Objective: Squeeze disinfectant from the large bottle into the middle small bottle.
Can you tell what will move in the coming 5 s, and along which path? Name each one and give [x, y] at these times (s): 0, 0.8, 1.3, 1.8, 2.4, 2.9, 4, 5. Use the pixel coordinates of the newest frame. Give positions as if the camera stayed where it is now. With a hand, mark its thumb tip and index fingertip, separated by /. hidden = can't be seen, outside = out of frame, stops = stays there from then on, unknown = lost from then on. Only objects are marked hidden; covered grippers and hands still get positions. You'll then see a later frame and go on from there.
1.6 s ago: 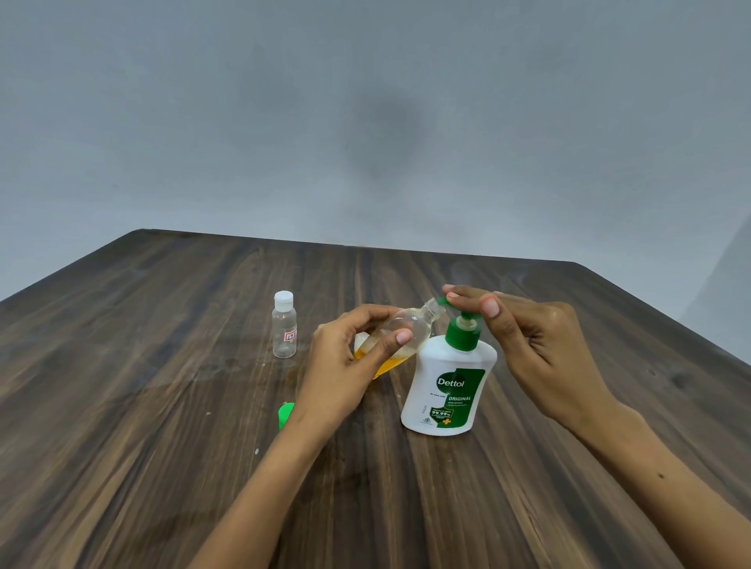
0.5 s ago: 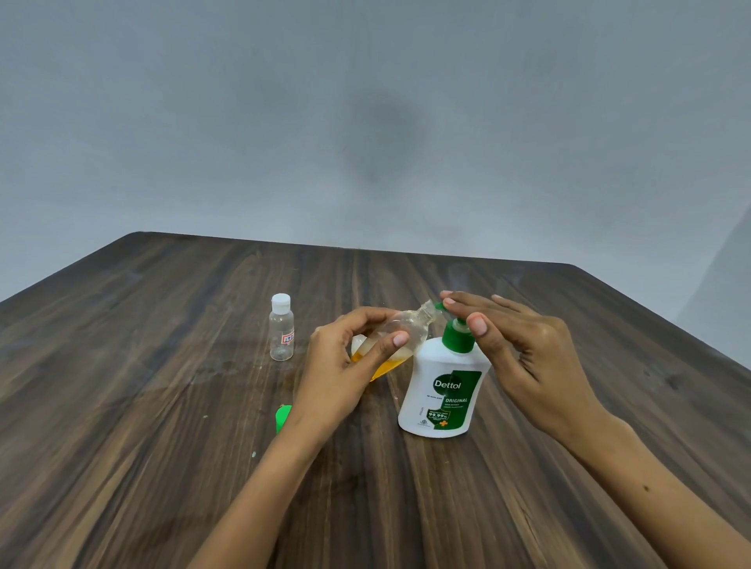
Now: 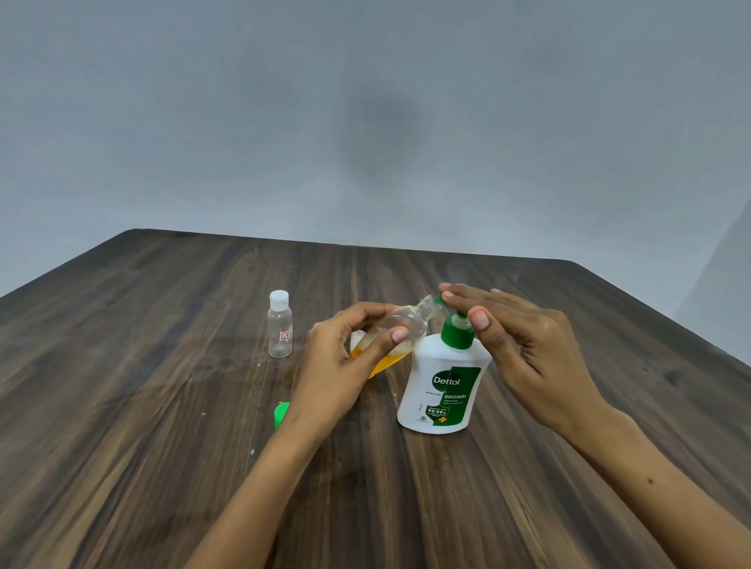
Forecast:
right hand: [480, 306]/[445, 292] [491, 292]/[447, 291] [488, 290]/[445, 292] [490, 287]/[446, 287] [482, 288]/[444, 296] [486, 296]/[446, 290] [485, 294]/[447, 290] [491, 290]/[446, 292]

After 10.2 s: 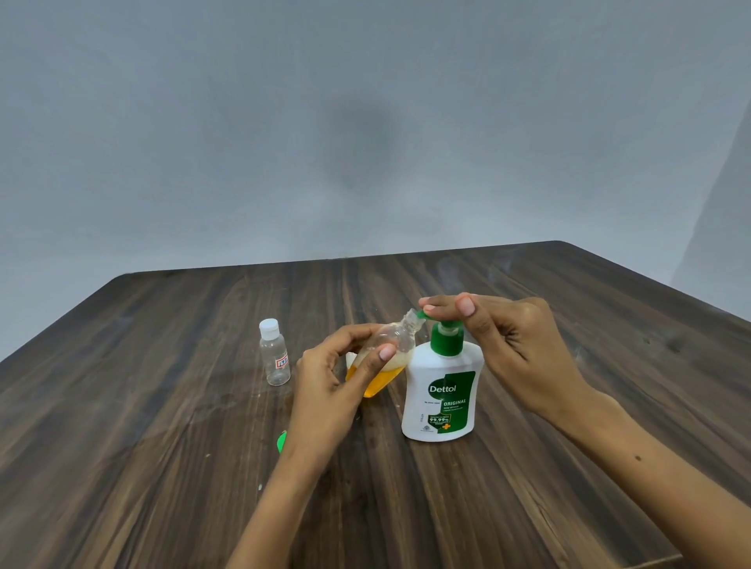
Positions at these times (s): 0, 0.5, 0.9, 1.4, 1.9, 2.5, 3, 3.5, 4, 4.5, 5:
right hand: [467, 293]/[429, 296] [464, 299]/[428, 297] [461, 300]/[427, 299] [459, 312]/[428, 305] [466, 298]/[429, 299] [471, 299]/[430, 306] [467, 292]/[427, 296] [468, 294]/[430, 301] [468, 307]/[433, 306] [471, 293]/[430, 297] [467, 297]/[429, 301]

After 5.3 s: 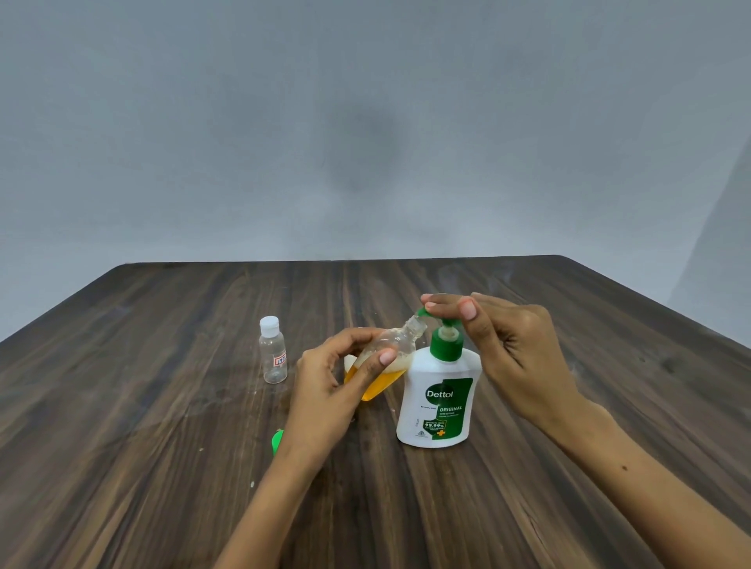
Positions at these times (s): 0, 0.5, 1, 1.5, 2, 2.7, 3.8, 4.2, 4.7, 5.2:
right hand: [472, 296]/[430, 301] [466, 320]/[430, 306] [477, 312]/[434, 304] [475, 311]/[433, 307] [474, 298]/[432, 304] [475, 308]/[436, 310] [474, 302]/[435, 308] [472, 309]/[436, 310] [475, 303]/[433, 303] [472, 303]/[433, 305]

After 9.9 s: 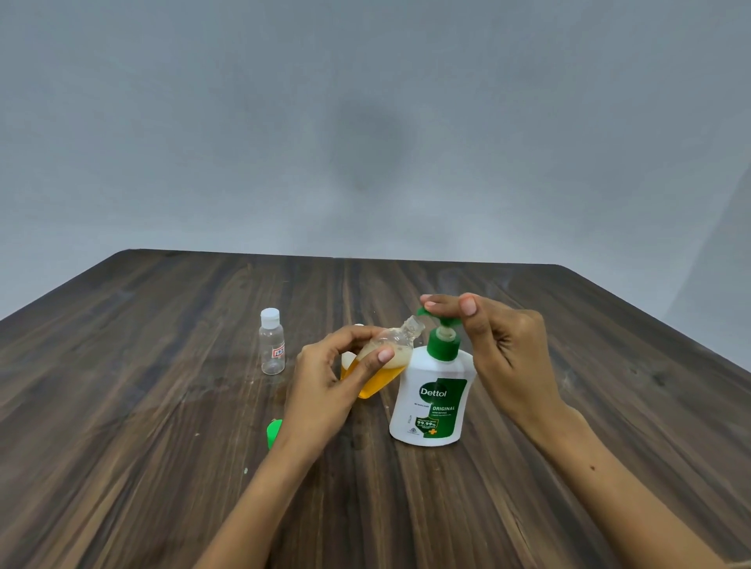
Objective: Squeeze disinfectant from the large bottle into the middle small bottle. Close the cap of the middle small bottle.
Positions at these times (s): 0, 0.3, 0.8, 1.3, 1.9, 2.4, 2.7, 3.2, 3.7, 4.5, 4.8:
small clear oval bottle with amber liquid: [381, 358] [382, 358] [381, 357] [382, 358] [382, 359] [382, 357] [381, 356] [381, 357] [384, 359] [183, 455] [191, 465]
left hand: [389, 348]/[394, 333] [393, 347]/[393, 332] [387, 348]/[391, 331] [390, 349]/[391, 333] [390, 349]/[394, 332] [389, 345]/[391, 330] [387, 346]/[391, 330] [389, 347]/[389, 330] [387, 351]/[388, 331] [180, 443]/[174, 417] [189, 455]/[182, 425]
right hand: [473, 295]/[431, 300] [471, 295]/[432, 302] [470, 303]/[432, 306] [472, 302]/[432, 309] [467, 307]/[431, 308] [468, 301]/[430, 304] [466, 305]/[430, 307] [471, 293]/[432, 299] [464, 312]/[435, 298] [281, 424]/[273, 410] [270, 437]/[259, 414]

